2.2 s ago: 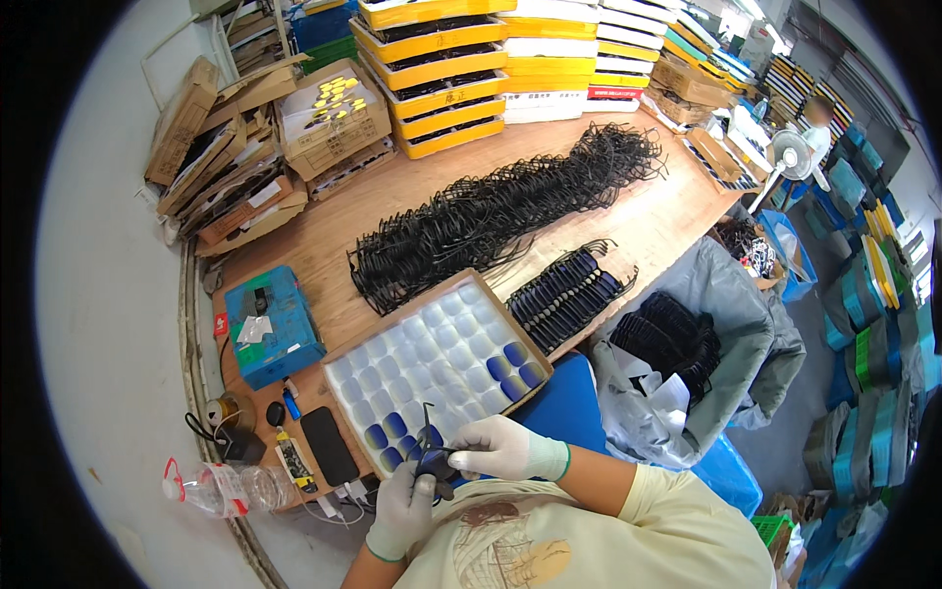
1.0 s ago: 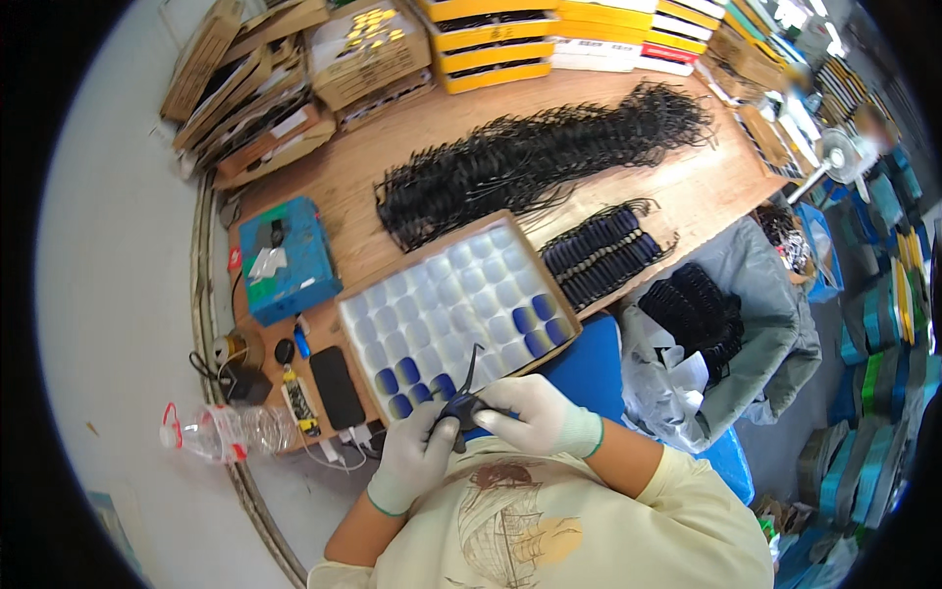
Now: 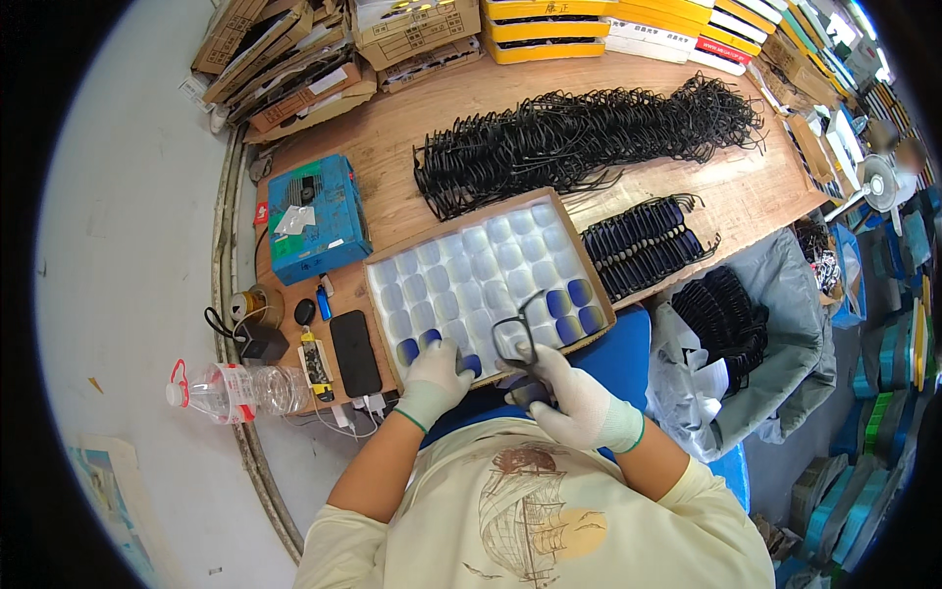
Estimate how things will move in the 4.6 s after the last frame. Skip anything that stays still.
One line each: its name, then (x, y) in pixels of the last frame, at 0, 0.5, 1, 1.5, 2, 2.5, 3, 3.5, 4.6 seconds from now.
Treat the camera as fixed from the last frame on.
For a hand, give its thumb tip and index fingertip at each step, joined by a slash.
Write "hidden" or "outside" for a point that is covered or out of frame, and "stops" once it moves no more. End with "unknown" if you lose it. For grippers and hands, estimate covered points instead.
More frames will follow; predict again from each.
black glasses frame: (523, 362) (500, 388) (500, 382) (537, 332) (688, 217) (688, 226) stops
black glasses frame: hidden hidden hidden hidden (428, 173) (455, 336) (476, 368) (479, 388) (479, 385)
blue tinted lens: (468, 365) (496, 385) (495, 380) hidden hidden hidden hidden hidden hidden
blue tinted lens: (558, 302) (558, 302) (558, 302) (558, 302) (558, 302) (562, 301) (489, 362) (480, 385) (475, 383)
left hand: (471, 374)/(453, 358) (482, 396)/(486, 381) (492, 397)/(490, 391) (530, 348)/(525, 325) (440, 170)/(432, 175) (456, 358)/(461, 340) (477, 385)/(478, 379) (468, 408)/(468, 407) (471, 398)/(469, 385)
right hand: (535, 399)/(521, 350) (515, 402)/(505, 402) (520, 388)/(518, 391) (561, 341)/(560, 335) (680, 219)/(685, 216) (558, 323)/(560, 308) (503, 370)/(499, 365) (496, 390)/(501, 400) (494, 397)/(501, 390)

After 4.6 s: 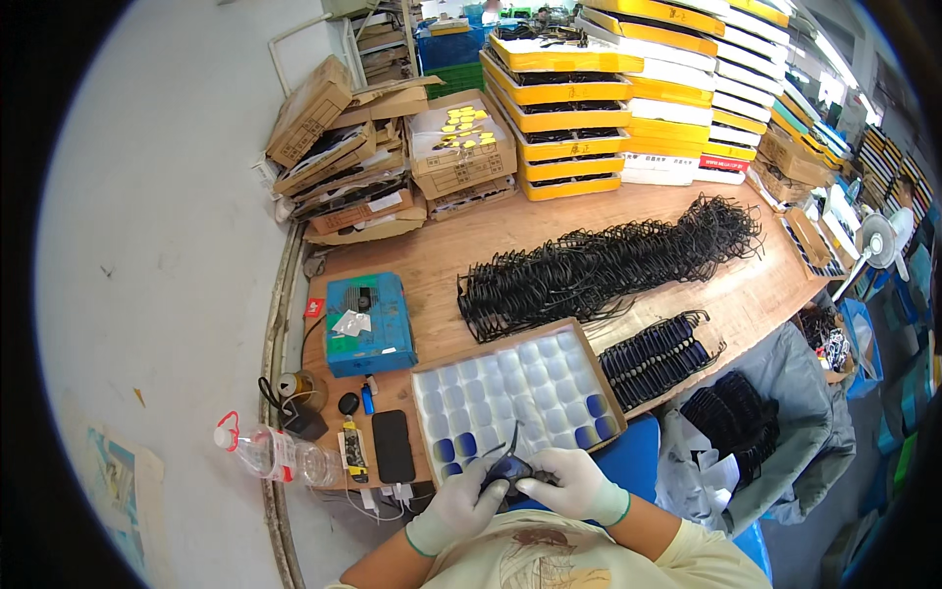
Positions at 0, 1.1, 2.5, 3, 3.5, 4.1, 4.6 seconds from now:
black glasses frame: (511, 471) (534, 446) (530, 454) (694, 325) (695, 321) (699, 337) (699, 337)
black glasses frame: hidden hidden hidden hidden (485, 283) (502, 466) (481, 439)
blue tinted lens: (465, 445) (461, 440) (523, 455) hidden hidden hidden hidden
blue tinted lens: (596, 405) (596, 405) (596, 405) (596, 405) (596, 405) (593, 406) (532, 451)
left hand: (503, 481)/(502, 472) (474, 450)/(458, 441) (522, 470)/(513, 464) (517, 339)/(511, 339) (505, 280)/(501, 285) (493, 480)/(500, 471) (472, 453)/(476, 452)
right hand: (523, 480)/(528, 476) (537, 477)/(529, 448) (533, 470)/(538, 469) (681, 343)/(684, 345) (672, 341)/(674, 338) (599, 411)/(600, 409) (544, 455)/(548, 439)

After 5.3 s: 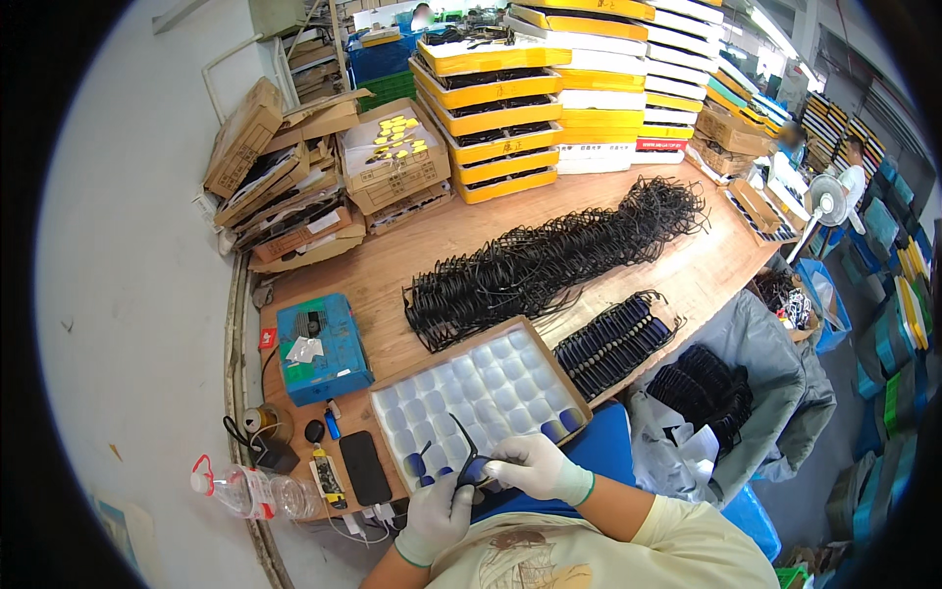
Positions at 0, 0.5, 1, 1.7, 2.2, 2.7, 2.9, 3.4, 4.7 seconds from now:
black glasses frame: (468, 471) (474, 472) (471, 475) (474, 473) (477, 470) (474, 472) (471, 480) (489, 505) (496, 486)
blue tinted lens: (415, 464) (415, 464) (415, 464) (415, 464) (415, 464) (415, 464) (415, 464) (440, 467) (490, 483)
left hand: (470, 487)/(468, 481) (474, 484)/(476, 489) (476, 490)/(476, 488) (481, 487)/(471, 466) (483, 481)/(475, 467) (482, 484)/(475, 471) (486, 490)/(475, 475) (463, 473)/(458, 464) (484, 493)/(488, 483)
right hand: (488, 468)/(491, 470) (496, 471)/(496, 476) (494, 473)/(498, 477) (617, 458)/(623, 406) unknown

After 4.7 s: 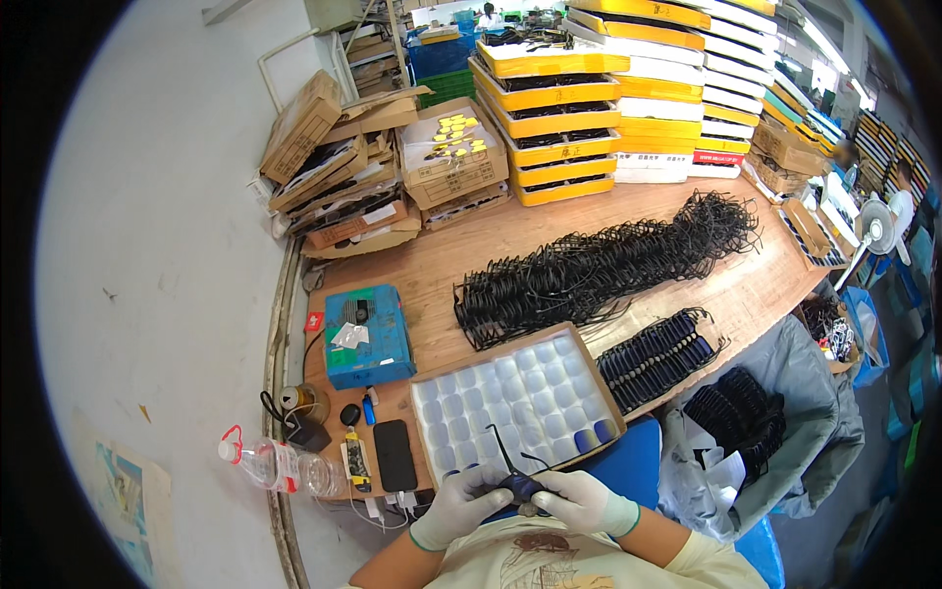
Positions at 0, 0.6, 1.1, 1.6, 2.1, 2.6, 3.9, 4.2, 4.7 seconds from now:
black glasses frame: (520, 487) (527, 473) (566, 442) (691, 308) (700, 318) (699, 333) stops
black glasses frame: hidden hidden hidden (497, 272) (482, 284) (505, 458) (514, 470) (507, 468) (515, 489)
blue tinted lens: (584, 440) (584, 440) (584, 440) (584, 440) (584, 440) (581, 438) (515, 468) (509, 466) hidden
left hand: (508, 493)/(513, 484) (523, 491)/(517, 474) (549, 464)/(547, 453) (522, 272)/(511, 276) (481, 297)/(475, 294) (501, 478)/(503, 467) (508, 482)/(504, 476) (507, 482)/(497, 472) (479, 480)/(463, 468)
right hand: (535, 498)/(527, 495) (543, 484)/(540, 485) (569, 463)/(571, 457) (682, 315)/(684, 320) (684, 328)/(688, 323) (582, 443)/(589, 430) (530, 476)/(535, 475) (513, 479)/(513, 482) (533, 494)/(537, 488)

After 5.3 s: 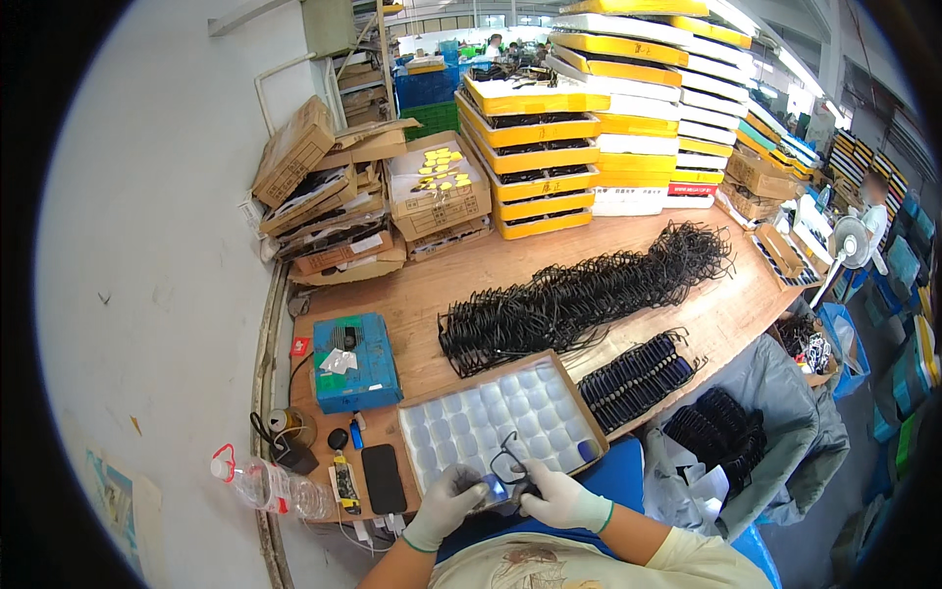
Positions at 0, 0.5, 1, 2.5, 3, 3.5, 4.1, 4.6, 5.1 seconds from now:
black glasses frame: (511, 473) (496, 489) (507, 479) (678, 355) stops
black glasses frame: hidden hidden hidden (449, 415) (489, 472) (502, 480) (495, 488) (500, 488) (510, 525)
blue tinted lens: (495, 490) (495, 487) (507, 473) hidden hidden hidden hidden hidden hidden
blue tinted lens: (587, 451) (587, 451) (587, 451) hidden (584, 449) (514, 482) (500, 486) (505, 484) hidden
left hand: (484, 487)/(480, 482) (487, 496)/(491, 489) (505, 494)/(500, 487) (458, 421)/(447, 401) (491, 486)/(489, 470) (491, 495)/(489, 497) (490, 501)/(485, 508) (493, 495)/(493, 498) (494, 530)/(488, 520)
right hand: (522, 495)/(520, 473) (511, 499)/(502, 501) (515, 493)/(515, 487) (583, 437)/(581, 415) (585, 456)/(582, 456) (523, 488)/(523, 468) (511, 487)/(509, 498) (520, 491)/(521, 488) (514, 522)/(514, 493)

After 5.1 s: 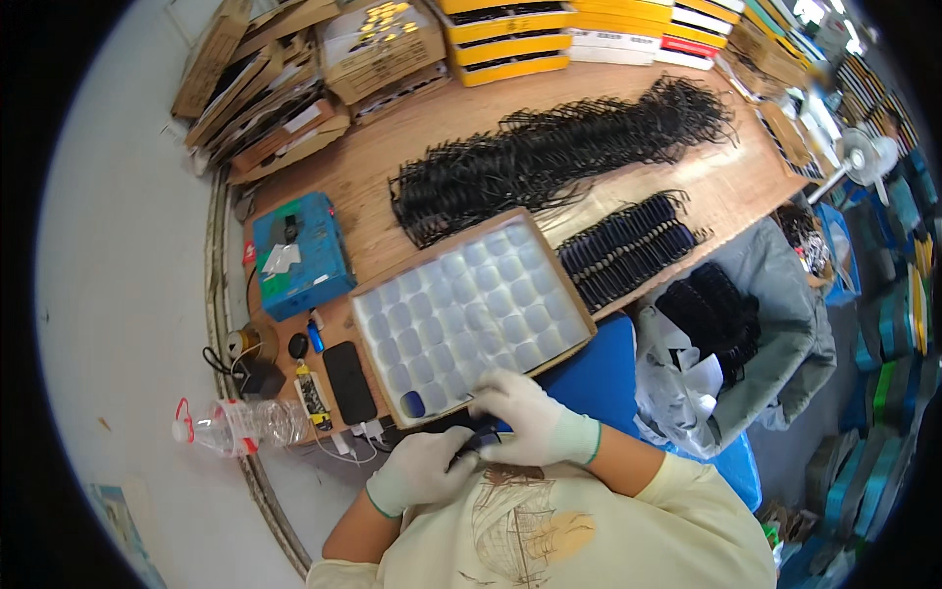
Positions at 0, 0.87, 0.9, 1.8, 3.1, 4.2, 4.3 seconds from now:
black glasses frame: (481, 437) (490, 372) (490, 371) (470, 408) (663, 215) hidden hidden
nested stack of sunglasses: (626, 253) (626, 253) (626, 253) (626, 253) (606, 256) (631, 247) (649, 251)
blue tinted lens: (414, 403) (397, 393) (397, 392) (466, 408) hidden hidden hidden
left hand: (465, 443)/(458, 429) (421, 408)/(403, 391) (423, 409)/(405, 393) (463, 415)/(462, 406) (591, 234)/(559, 231) (594, 253)/(591, 233) (613, 251)/(612, 230)
right hand: (485, 435)/(482, 398) (504, 409)/(486, 375) (505, 408)/(488, 375) (492, 420)/(480, 415) (659, 208)/(665, 213) (668, 242)/(666, 232) (689, 256)/(687, 245)

